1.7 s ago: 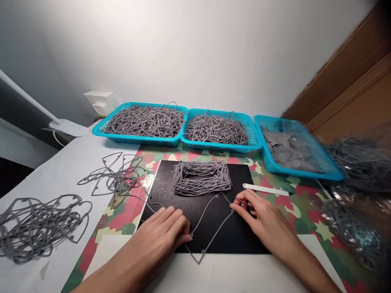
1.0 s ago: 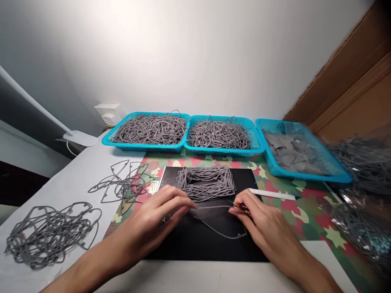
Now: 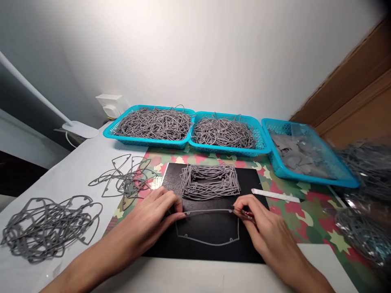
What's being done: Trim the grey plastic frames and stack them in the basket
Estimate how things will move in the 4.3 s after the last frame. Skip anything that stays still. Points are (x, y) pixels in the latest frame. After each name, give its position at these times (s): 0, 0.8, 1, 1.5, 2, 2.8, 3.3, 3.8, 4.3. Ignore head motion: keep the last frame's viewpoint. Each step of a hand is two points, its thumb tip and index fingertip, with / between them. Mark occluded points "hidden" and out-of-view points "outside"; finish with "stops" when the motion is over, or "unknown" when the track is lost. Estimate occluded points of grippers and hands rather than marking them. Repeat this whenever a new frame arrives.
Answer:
grey plastic frame: (208, 227) (214, 218) (214, 221) (218, 210) (217, 231) (223, 221) (214, 192) (209, 178) hidden
small red-handled trimming snips: (247, 214) (248, 210) (248, 209) (271, 215) (259, 218) (266, 202) (250, 173) (241, 175) (239, 190)
left hand: (180, 210)/(177, 215) (188, 205)/(181, 206) (184, 211)/(181, 210) (178, 215)/(186, 219) (189, 222)/(188, 221) (196, 220)/(200, 210) (192, 201)/(191, 210) (194, 167)/(186, 175) (140, 196)/(148, 190)
right hand: (250, 212)/(239, 215) (243, 209)/(238, 213) (245, 208)/(241, 214) (258, 219)/(252, 214) (244, 219)/(247, 221) (250, 203)/(249, 208) (236, 172)/(239, 179) (227, 167)/(231, 172) (221, 183)/(215, 183)

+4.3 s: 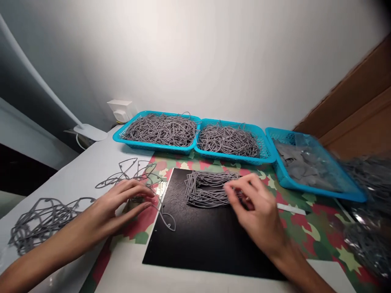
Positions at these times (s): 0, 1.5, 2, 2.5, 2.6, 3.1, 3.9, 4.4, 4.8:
grey plastic frame: (164, 216) (208, 228) (208, 240) (201, 253) (189, 250) (183, 232) (190, 251) (214, 254) (225, 236)
grey plastic frame: hidden hidden hidden hidden hidden hidden hidden (174, 217) (167, 227)
small tangle of grey plastic frames: (134, 183) (153, 202) (153, 199) (167, 218) (168, 217) (162, 210) (143, 188) (129, 184) (129, 184)
small red-handled trimming snips: (244, 200) hidden hidden (250, 274) (214, 259) (204, 230) (233, 263) (256, 253) (266, 239)
left hand: (146, 202)/(153, 196) (154, 204)/(159, 209) (157, 187)/(159, 191) (166, 214)/(178, 200) (170, 231)/(184, 215) (162, 203)/(162, 209) (139, 171)/(144, 174) (175, 231)/(174, 218) (152, 215)/(147, 220)
right hand: (226, 192)/(221, 192) (265, 236)/(261, 255) unknown

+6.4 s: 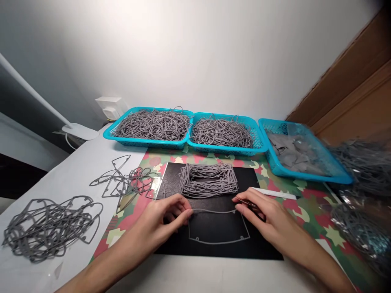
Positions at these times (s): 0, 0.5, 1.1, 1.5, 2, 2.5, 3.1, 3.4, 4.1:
grey plastic frame: (218, 225) (217, 225) (219, 225) (222, 217) (210, 176) hidden hidden hidden hidden
grey plastic frame: (151, 187) (151, 187) (151, 187) (151, 187) hidden hidden (153, 202) (171, 235) (197, 232)
small red-handled trimming snips: (252, 208) (251, 213) (262, 212) (263, 210) (246, 172) (244, 171) (220, 220) (226, 217) (238, 210)
left hand: (194, 209)/(189, 217) (191, 212)/(187, 217) (193, 210)/(187, 219) (191, 205)/(191, 214) (191, 167)/(185, 172) (175, 161)/(172, 165) (153, 211)/(152, 219) (169, 268)/(167, 274) (174, 211)/(172, 221)
right hand: (237, 202)/(233, 207) (241, 210)/(242, 218) (243, 208)/(245, 214) (246, 201)/(248, 209) (230, 166)/(236, 172) (230, 164)/(238, 166) (194, 217)/(195, 210) (175, 256)/(178, 256) (218, 206)/(217, 207)

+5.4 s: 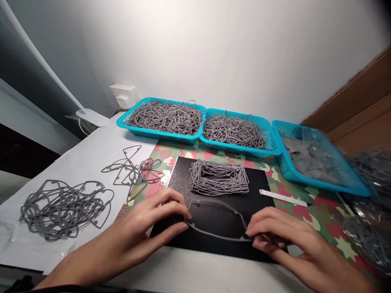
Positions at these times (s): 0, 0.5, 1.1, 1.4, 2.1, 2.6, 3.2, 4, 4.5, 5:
grey plastic frame: (218, 221) (211, 227) (224, 205) (217, 227) (226, 189) (222, 174) hidden hidden hidden hidden
grey plastic frame: hidden hidden hidden hidden hidden hidden hidden (133, 161) (173, 208) (203, 225)
small red-handled trimming snips: (269, 239) (252, 220) (280, 203) (271, 228) (271, 190) (259, 172) (268, 181) (269, 189) (243, 223) (238, 223)
left hand: (178, 224)/(189, 223) (190, 204)/(186, 209) (184, 192)/(193, 196) (178, 222)/(189, 230) (196, 179)/(195, 181) (204, 159)/(201, 163) (150, 177)/(147, 179) (116, 110)/(132, 124) (212, 202)/(205, 214) (177, 221)/(184, 202)
right hand: (256, 239)/(250, 241) (240, 218)/(243, 226) (258, 194)/(254, 200) (255, 223)/(252, 226) (253, 185)/(250, 185) (244, 164)/(242, 167) (256, 172)/(253, 170) (255, 179)/(251, 177) (208, 234)/(202, 202) (210, 216)/(208, 225)

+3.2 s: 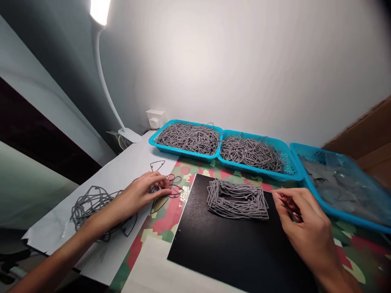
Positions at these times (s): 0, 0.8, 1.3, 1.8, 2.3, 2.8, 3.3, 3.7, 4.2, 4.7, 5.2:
grey plastic frame: hidden (172, 178) (208, 223) (224, 247) (212, 236) (229, 243) (234, 250) (244, 256) (236, 253) (236, 254) (246, 221)
grey plastic frame: hidden hidden hidden (197, 221) (194, 222) (179, 188) stops
small red-handled trimming snips: (291, 208) (293, 218) (267, 251) (261, 251) (228, 257) (263, 283) (269, 257) (296, 275) (281, 251) (285, 247) (297, 223)
left hand: (173, 191)/(169, 192) (166, 139)/(174, 149) (242, 223)/(235, 234) (198, 240)/(204, 220) (182, 232)/(185, 239) (173, 188)/(173, 186) (223, 224)/(219, 223) (218, 229)/(215, 226) (214, 216)/(213, 223) (214, 220)/(209, 226) (222, 201)/(215, 207)
right hand: (277, 198)/(274, 195) (277, 204)/(272, 202) (232, 257)/(223, 222) (232, 239)/(229, 249) (223, 250)/(221, 254) (258, 278)/(258, 288) (253, 254)/(258, 260) (270, 263)/(273, 274) (259, 244)/(256, 244) (264, 238)/(258, 241) (272, 212)/(272, 222)

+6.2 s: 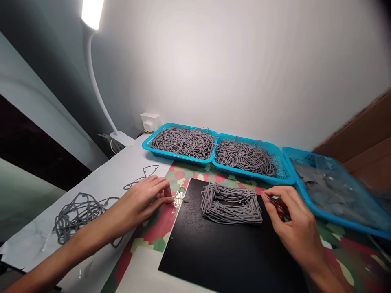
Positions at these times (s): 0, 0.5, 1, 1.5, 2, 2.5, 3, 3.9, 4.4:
grey plastic frame: (174, 198) (218, 274) (246, 259) (241, 278) (239, 278) (235, 259) (237, 258) (233, 203) (230, 209)
small red-handled trimming snips: (279, 207) (250, 269) outside (296, 280) (278, 269) (288, 263) (288, 263) (282, 210) hidden
left hand: (174, 196)/(169, 200) (222, 250)/(221, 250) outside (214, 245)/(210, 240) (211, 242)/(209, 244) (208, 235)/(207, 237) (210, 235)/(204, 245) (207, 192)/(213, 194) (218, 197)/(215, 199)
right hand: (266, 198)/(263, 196) (226, 274)/(223, 273) outside/(256, 292) (270, 274)/(269, 270) (263, 267)/(266, 271) (267, 247)/(265, 248) (266, 250)/(259, 250) (273, 206)/(264, 207) (246, 205)/(249, 205)

